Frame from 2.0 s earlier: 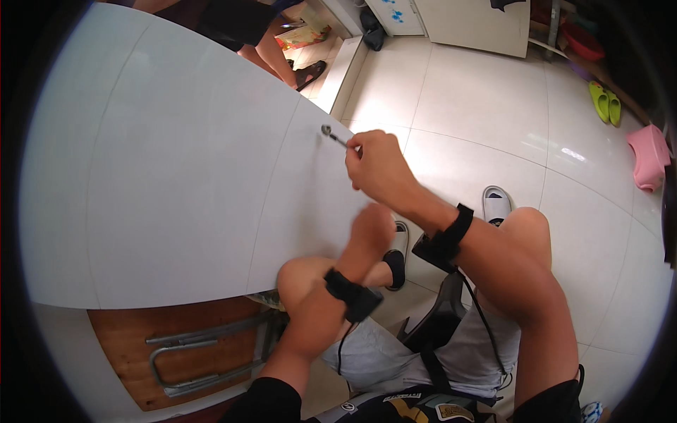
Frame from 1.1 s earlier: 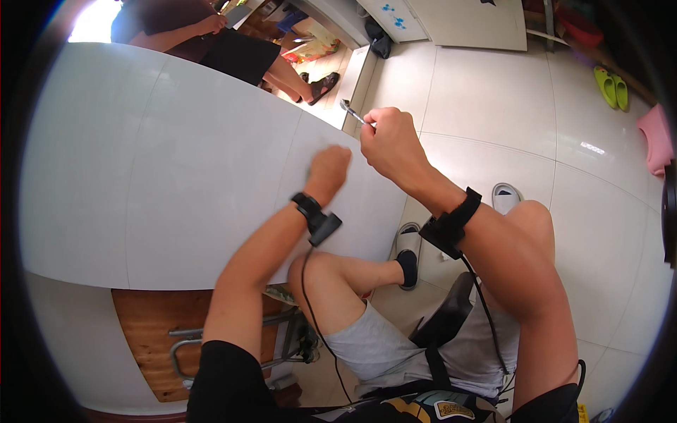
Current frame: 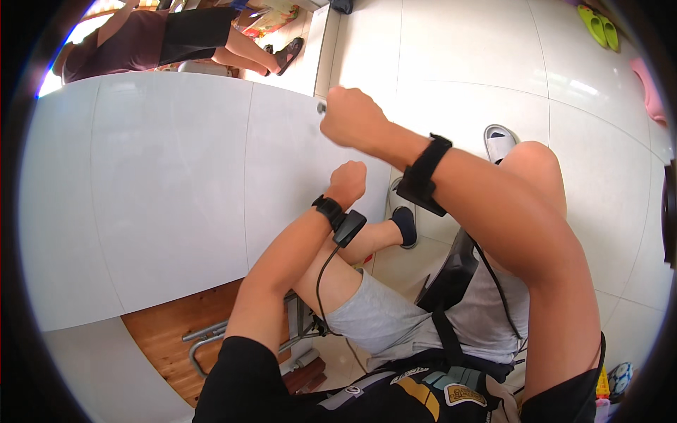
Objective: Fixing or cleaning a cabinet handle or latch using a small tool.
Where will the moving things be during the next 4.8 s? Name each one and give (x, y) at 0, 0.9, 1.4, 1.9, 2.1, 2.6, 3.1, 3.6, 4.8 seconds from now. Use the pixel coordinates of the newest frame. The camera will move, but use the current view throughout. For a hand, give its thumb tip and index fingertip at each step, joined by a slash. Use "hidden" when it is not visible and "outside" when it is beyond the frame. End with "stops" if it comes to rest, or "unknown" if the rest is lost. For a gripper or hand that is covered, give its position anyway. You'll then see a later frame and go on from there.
slim metal scraper tool: (324, 109) (307, 132) (293, 137) (300, 163) (311, 161) (313, 163) (309, 145) (324, 158) (298, 172)
left hand: (359, 177)/(361, 177) (429, 244)/(437, 231) (428, 244)/(438, 232) (431, 250)/(438, 236) (428, 250)/(431, 229) (427, 248)/(429, 228) (434, 237)/(442, 227) (436, 245)/(442, 231) (432, 238)/(437, 225)
right hand: (334, 115)/(341, 119) (320, 151)/(324, 153) (310, 153)/(315, 154) (320, 180)/(323, 180) (318, 185)/(323, 187) (320, 180)/(328, 183) (317, 158)/(326, 166) (325, 170)/(333, 177) (315, 173)/(322, 178)

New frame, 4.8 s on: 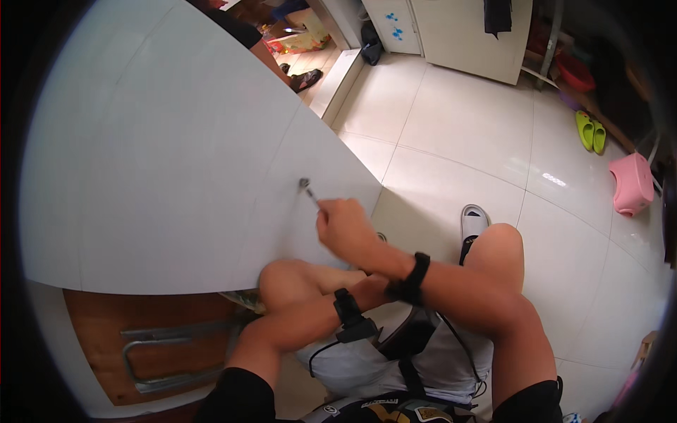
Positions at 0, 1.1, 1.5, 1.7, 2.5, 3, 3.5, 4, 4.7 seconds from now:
slim metal scraper tool: (314, 200) (332, 190) (334, 158) (363, 138) (377, 122) (371, 126) (314, 157) (289, 204) (327, 166)
left hand: (412, 292)/(419, 282) (410, 275)/(418, 270) (372, 219)/(374, 214) (330, 166)/(329, 169) (305, 127)/(305, 128) (309, 144)/(311, 145) (372, 223)/(375, 218) (411, 254)/(415, 248) (410, 262)/(410, 251)
right hand: (331, 207)/(335, 213) (337, 200)/(339, 204) (346, 167)/(345, 162) (374, 146)/(370, 145) (390, 132)/(385, 126) (382, 135)/(375, 129) (334, 175)/(326, 161) (314, 210)/(308, 201) (331, 188)/(328, 178)

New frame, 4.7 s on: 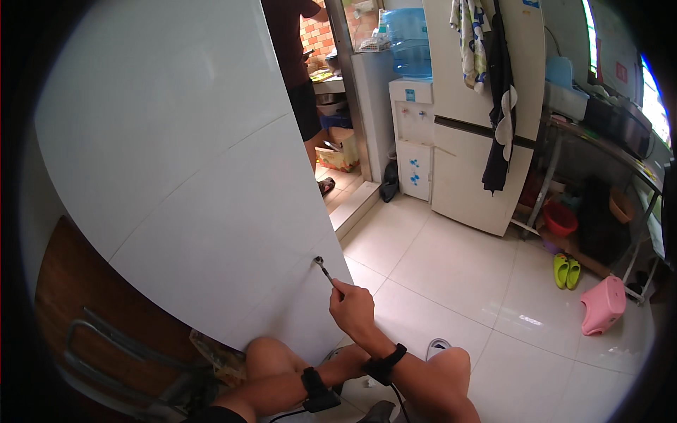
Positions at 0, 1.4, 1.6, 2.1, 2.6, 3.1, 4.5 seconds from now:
slim metal scraper tool: (329, 278) (336, 279) (318, 283) (304, 284) (310, 271) (321, 273) (321, 266)

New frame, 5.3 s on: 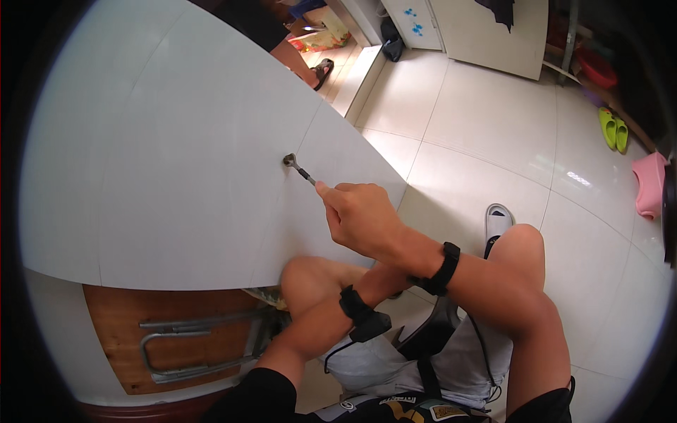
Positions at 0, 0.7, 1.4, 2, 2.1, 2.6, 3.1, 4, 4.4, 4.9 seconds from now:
slim metal scraper tool: (309, 179) (316, 179) (319, 166) (332, 156) (316, 167) (273, 306) (285, 281) (298, 224) (310, 206) (321, 179)
left hand: (428, 269)/(436, 252) (425, 274)/(428, 257) (424, 274)/(429, 260) (425, 270)/(431, 256) (427, 271)/(431, 255) (420, 277)/(420, 270) (426, 272)/(420, 274) (439, 308)/(447, 293) (430, 313)/(437, 294) (435, 311)/(443, 294)
right hand: (334, 192)/(336, 195) (331, 211)/(324, 201) (334, 200)/(328, 194) (343, 191)/(333, 178) (338, 195)/(328, 179) (330, 328)/(274, 278) (366, 286)/(314, 262) (321, 231)/(313, 218) (330, 218)/(322, 208) (335, 202)/(328, 195)

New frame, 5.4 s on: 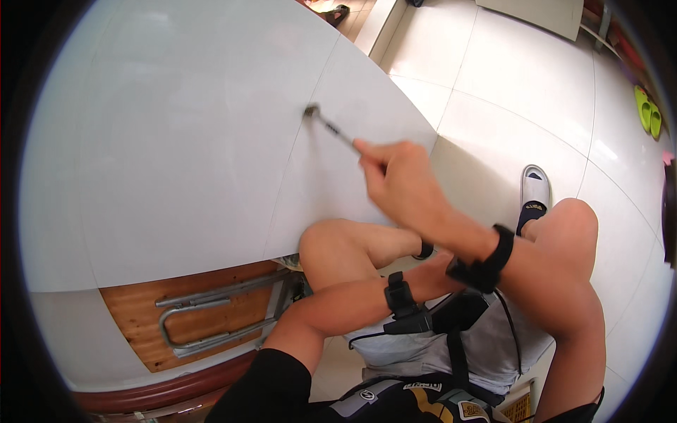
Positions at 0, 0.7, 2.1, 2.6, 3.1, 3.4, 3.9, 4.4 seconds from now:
slim metal scraper tool: (342, 136) (348, 136) (410, 52) (413, 49) (382, 102) (341, 151) (331, 162) (332, 153)
crumpled white tissue: hidden hidden hidden hidden (315, 176) (291, 241) (250, 252) (298, 302)
left hand: (469, 286)/(479, 263) (475, 285)/(479, 265) (395, 165)/(392, 164) (347, 44)/(339, 50) (317, 174)/(312, 175) (298, 232)/(292, 227) (254, 247)/(248, 242) (302, 294)/(297, 289)
right hand: (365, 163)/(357, 153) (365, 167)/(359, 156) (424, 75)/(417, 69) (437, 70)/(424, 70) (404, 114)/(404, 123) (371, 174)/(374, 174) (364, 187)/(361, 177) (369, 177)/(353, 161)

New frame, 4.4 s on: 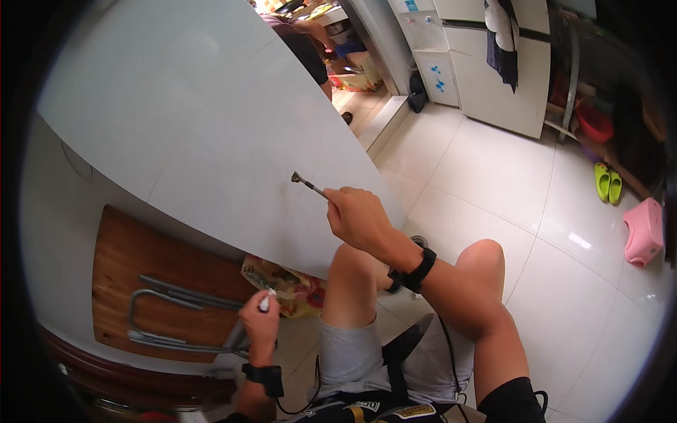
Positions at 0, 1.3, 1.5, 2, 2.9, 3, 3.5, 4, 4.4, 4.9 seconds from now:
slim metal scraper tool: (317, 190) (330, 228) (329, 245) (308, 279) (289, 277) (293, 273) (305, 258) (319, 235) (311, 224) (312, 210)
crumpled white tissue: (266, 301) hidden hidden (277, 284) (269, 290) (269, 287) (274, 283) (283, 264) (286, 252) (299, 266)
left hand: (271, 295)/(267, 292) (405, 324)/(404, 316) (371, 316)/(369, 308) (277, 280)/(278, 278) (266, 286)/(266, 285) (267, 283)/(267, 282) (271, 279)/(272, 279) (284, 259)/(282, 257) (292, 244)/(288, 242) (308, 258)/(304, 256)
right hand: (334, 208)/(328, 199) (346, 239)/(341, 227) (346, 256)/(341, 245) (317, 289)/(314, 281) (299, 284)/(292, 276) (302, 280)/(295, 273) (315, 265)/(315, 260) (320, 251)/(317, 245) (324, 238)/(321, 232) (325, 219)/(323, 209)

